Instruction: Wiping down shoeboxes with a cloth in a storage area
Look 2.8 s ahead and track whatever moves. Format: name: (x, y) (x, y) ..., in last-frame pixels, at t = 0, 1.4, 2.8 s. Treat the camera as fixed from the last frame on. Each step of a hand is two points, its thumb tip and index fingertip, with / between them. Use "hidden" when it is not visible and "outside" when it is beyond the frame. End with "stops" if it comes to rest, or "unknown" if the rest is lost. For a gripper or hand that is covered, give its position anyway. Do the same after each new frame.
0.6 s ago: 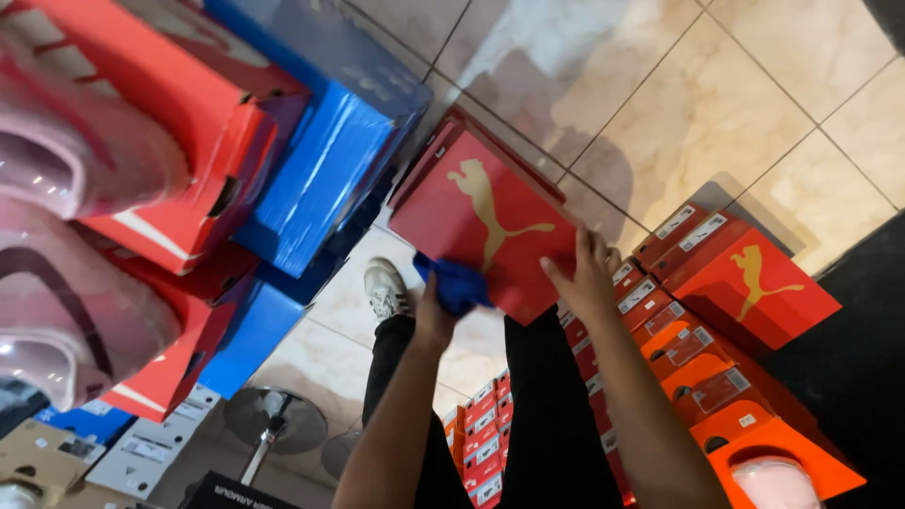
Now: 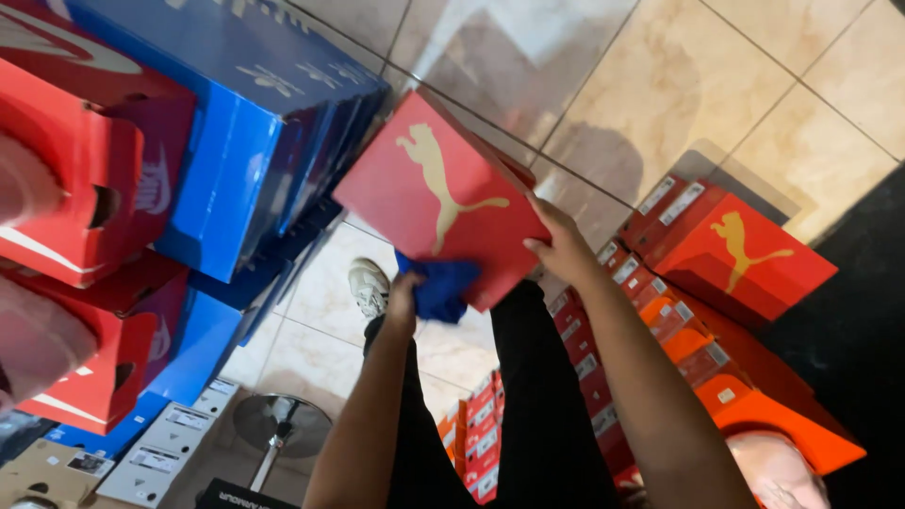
red Puma shoebox: (443, 198) (496, 156) (507, 154)
blue cloth: (441, 287) (595, 124) (457, 102)
left hand: (419, 278)/(416, 262) (584, 171)/(605, 129) (496, 159)/(486, 109)
right hand: (525, 241)/(529, 194) (574, 237)/(606, 201) (580, 228)/(613, 189)

